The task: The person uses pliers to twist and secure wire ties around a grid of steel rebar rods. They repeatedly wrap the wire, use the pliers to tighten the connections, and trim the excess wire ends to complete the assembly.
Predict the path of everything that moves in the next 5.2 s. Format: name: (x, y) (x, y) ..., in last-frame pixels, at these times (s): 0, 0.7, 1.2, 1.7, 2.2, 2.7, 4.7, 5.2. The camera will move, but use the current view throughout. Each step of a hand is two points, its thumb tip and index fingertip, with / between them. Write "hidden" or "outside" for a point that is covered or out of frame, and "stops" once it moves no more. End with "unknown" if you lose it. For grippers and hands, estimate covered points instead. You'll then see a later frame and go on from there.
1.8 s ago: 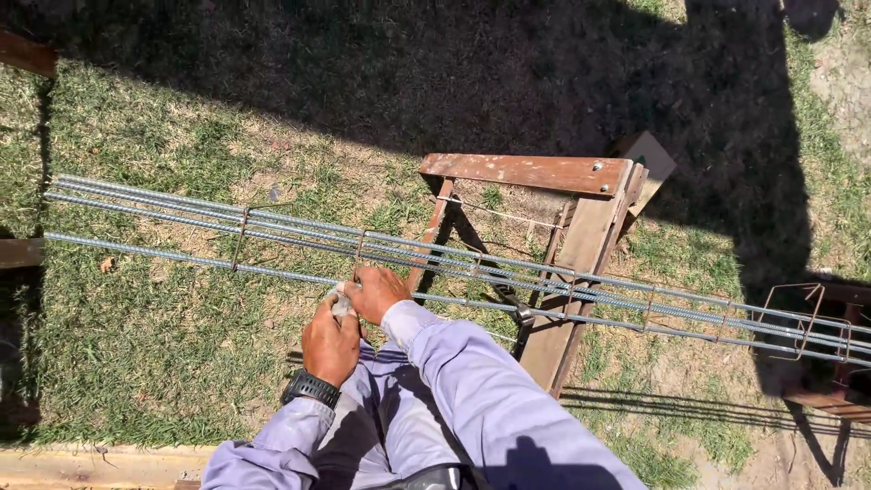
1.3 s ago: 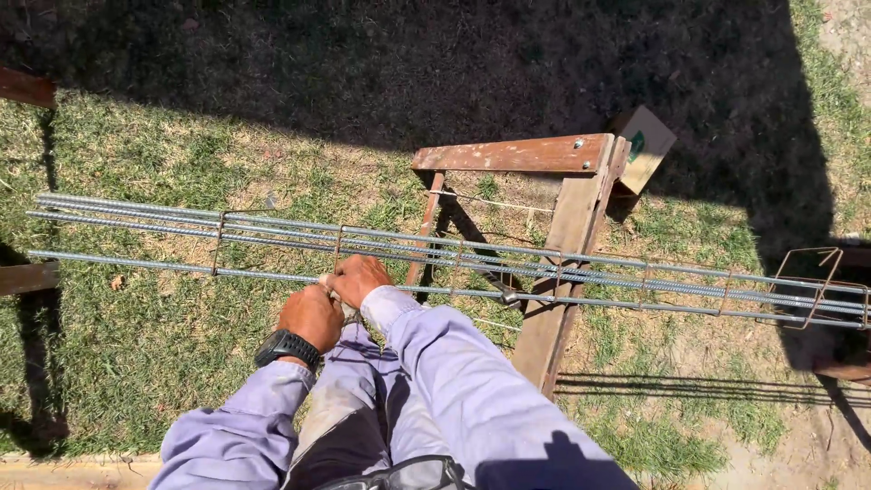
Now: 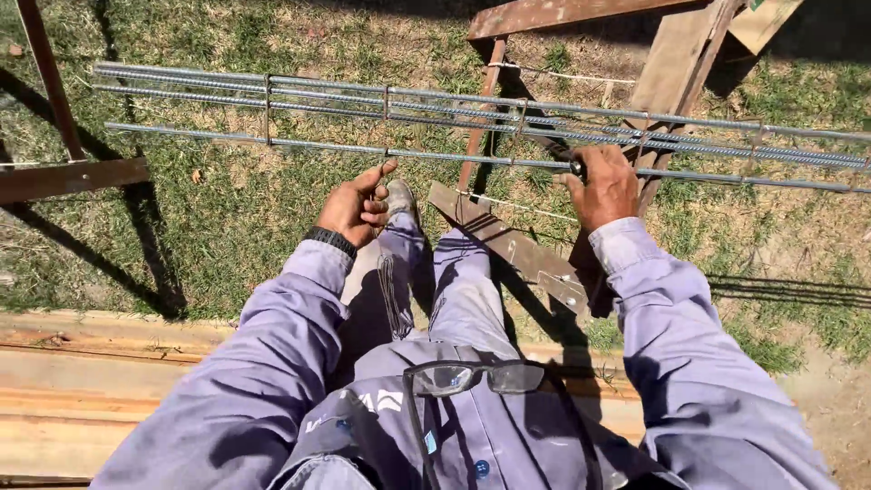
long steel pliers: (566, 158) (447, 248) (406, 233) (400, 237) (398, 230) (397, 215) (390, 233) (387, 255)
left hand: (379, 170)/(395, 166) (383, 172)/(395, 172) (382, 170)/(390, 178) (384, 171)/(389, 179) (387, 173)/(392, 177) (429, 190)/(402, 196) (413, 219)/(420, 227) (405, 217)/(409, 231)
right hand: (570, 180)/(575, 159) (434, 260)/(435, 267) (389, 243)/(400, 225) (377, 237)/(388, 230) (374, 226)/(382, 244) (390, 264)/(402, 244) (366, 288)/(372, 294) (368, 302)/(365, 303)

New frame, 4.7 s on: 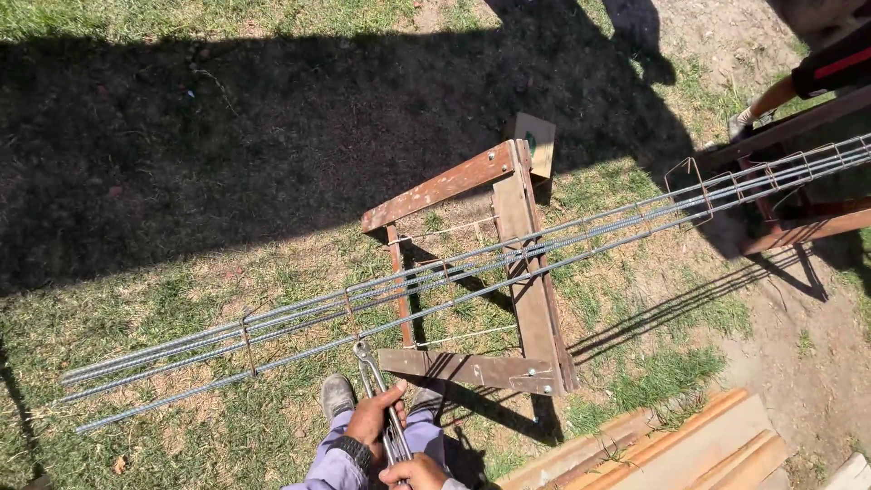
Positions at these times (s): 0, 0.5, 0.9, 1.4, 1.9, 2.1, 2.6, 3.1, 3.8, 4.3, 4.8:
long steel pliers: (385, 408) (396, 426) (424, 401) (485, 370) (681, 387) (643, 387) (558, 400) (580, 346) (603, 251) (558, 264) (558, 264)
bundle of wire ties: hidden hidden hidden hidden hidden hidden hidden (438, 424) (422, 378) hidden hidden
left hand: (401, 385)/(408, 389) (396, 385)/(403, 396) (448, 406)/(438, 407) (484, 406)/(479, 401) (415, 391)/(387, 418) (430, 389)/(404, 425) (495, 419)/(466, 424) (519, 402)/(491, 431) (429, 379)/(422, 368) (444, 318)/(440, 305) (442, 341)/(437, 331)
right hand: (383, 475)/(391, 478) (398, 482)/(394, 487) (452, 454)/(469, 439) (496, 390)/(491, 403) (678, 369)/(640, 356) (632, 360)/(608, 375) (535, 409)/(542, 417) (581, 359)/(575, 354) (590, 240)/(602, 236) (481, 288)/(476, 281) (454, 291)/(451, 288)

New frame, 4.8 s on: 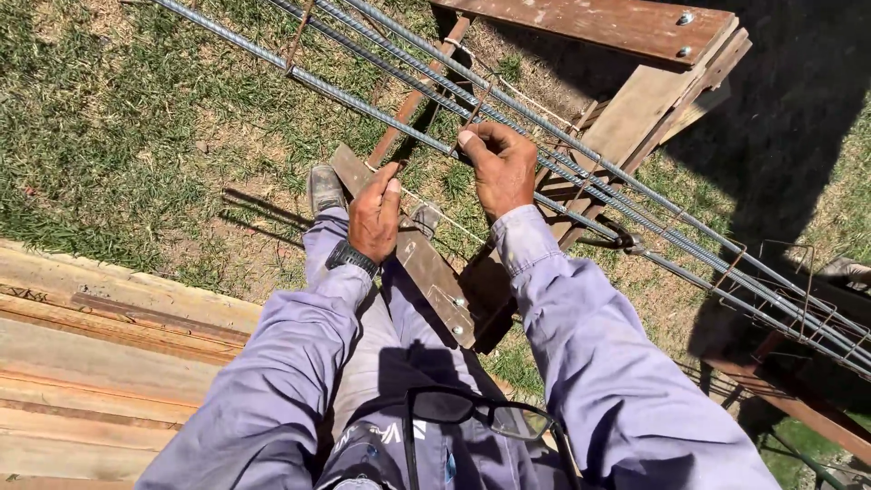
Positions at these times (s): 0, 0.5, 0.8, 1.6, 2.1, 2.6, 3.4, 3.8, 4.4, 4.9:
bundle of wire ties: hidden hidden hidden (351, 179) (336, 160) (340, 160) (348, 169) (350, 182) (351, 187) hidden
left hand: (393, 183)/(399, 167) (434, 164)/(436, 152) (444, 162)/(446, 154) (443, 156)/(432, 168) (430, 154)/(422, 159) (445, 158)/(431, 160) (443, 158)/(432, 164) (443, 160)/(438, 159) (435, 158)/(431, 167) (432, 188)/(415, 149)
right hand: (460, 138)/(460, 132) (456, 137)/(457, 131) (457, 136)/(460, 129) (443, 174)/(450, 171) (461, 176)/(460, 178) (472, 196)/(473, 196) (467, 153)/(472, 151) (467, 134)/(459, 137) (440, 156)/(448, 131) (435, 149)/(447, 151)

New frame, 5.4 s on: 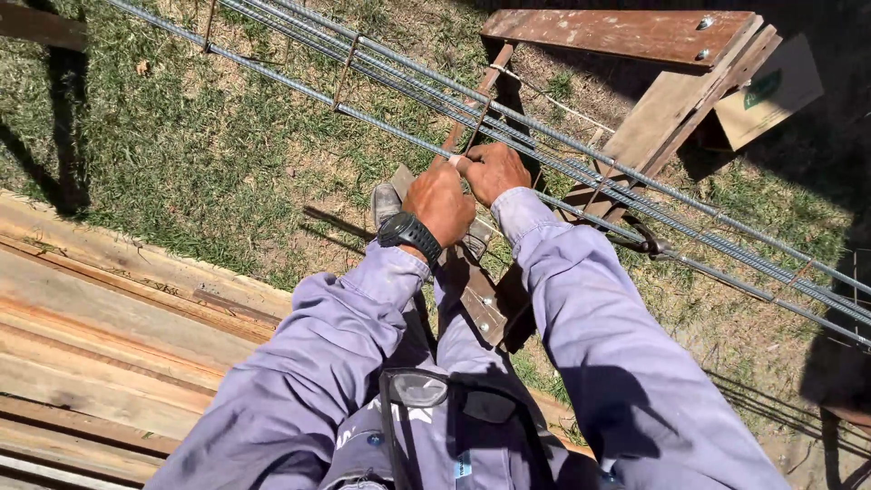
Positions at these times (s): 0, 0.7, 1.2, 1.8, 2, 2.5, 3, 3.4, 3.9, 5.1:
long steel pliers: (633, 234) (633, 234) (634, 228) (641, 241) (659, 255) (499, 281) (437, 255) (434, 252) (442, 249) (397, 250)
bundle of wire ties: hidden (421, 238) (406, 233) (400, 231) (400, 229) (404, 232) (406, 227) (404, 226) (417, 213) (418, 213)
left hand: (468, 198)/(453, 186) (449, 182)/(426, 185) (447, 189)/(458, 180) (447, 188)/(456, 182) (445, 189)/(457, 186) (447, 188)/(452, 190) (442, 188)/(446, 189) (444, 188)/(444, 187) (447, 202)/(429, 197) (422, 260)/(418, 245)
right hand: (461, 162)/(467, 162) (456, 156)/(464, 152) (574, 211)/(619, 195) (635, 244)/(657, 248) (669, 271)/(693, 270) (490, 289)/(476, 291) (424, 263)/(438, 244) (421, 250)/(434, 231) (402, 285)/(413, 298) (357, 282)/(345, 298)

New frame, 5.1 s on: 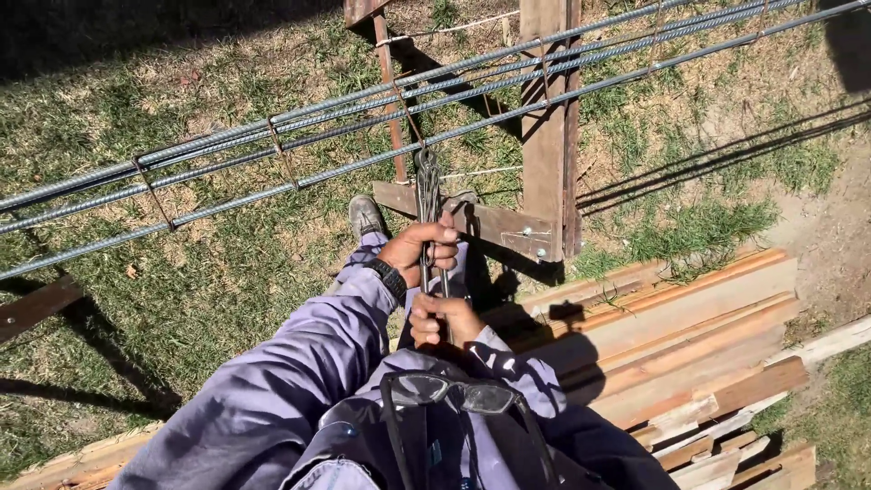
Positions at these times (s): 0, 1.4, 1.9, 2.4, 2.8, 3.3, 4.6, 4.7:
long steel pliers: (431, 245) (499, 252) (695, 113) (670, 23) (688, 17) (693, 0) stops
bundle of wire ties: (425, 204) (475, 219) (431, 188) (519, 179) (635, 127) (663, 132) (614, 200) (603, 198)
single thin wire tie: hidden hidden hidden hidden hidden hidden (659, 135) (635, 146)
left hand: (457, 237)/(444, 228) (518, 212)/(488, 219) (437, 185)/(431, 212) (526, 173)/(524, 197) (633, 140)/(628, 157) (676, 137)/(667, 167) (619, 193)/(625, 199) (599, 198)/(605, 193)
right hand: (422, 293)/(423, 313) (479, 308)/(485, 312) (664, 177)/(670, 192) (673, 88)/(692, 85) (716, 78)/(730, 64) (675, 102)/(664, 112) (699, 75)/(697, 90) (667, 92)/(663, 107)

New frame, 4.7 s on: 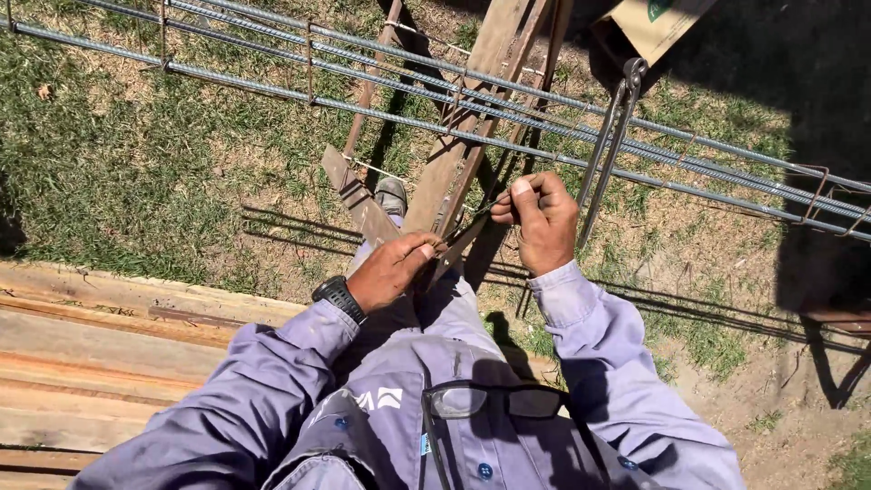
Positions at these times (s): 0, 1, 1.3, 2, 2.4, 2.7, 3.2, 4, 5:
single thin wire tie: (479, 215) (437, 116) (438, 120) (457, 129) (456, 131) (455, 131) (452, 139) stops
left hand: (430, 244)/(443, 245) (393, 159)/(398, 148) (411, 153)/(418, 144) (449, 144)/(448, 125) (453, 144)/(433, 153) (454, 141)/(438, 144) (447, 140)/(442, 133) (450, 146)/(440, 141) (449, 147)/(444, 144)
right hand: (519, 179)/(515, 193) (455, 112)/(454, 96) (456, 111)/(459, 101) (470, 108)/(468, 114) (465, 112)/(458, 123) (463, 114)/(451, 122) (456, 147)/(457, 161) (454, 141)/(476, 123) (470, 144)/(472, 118)

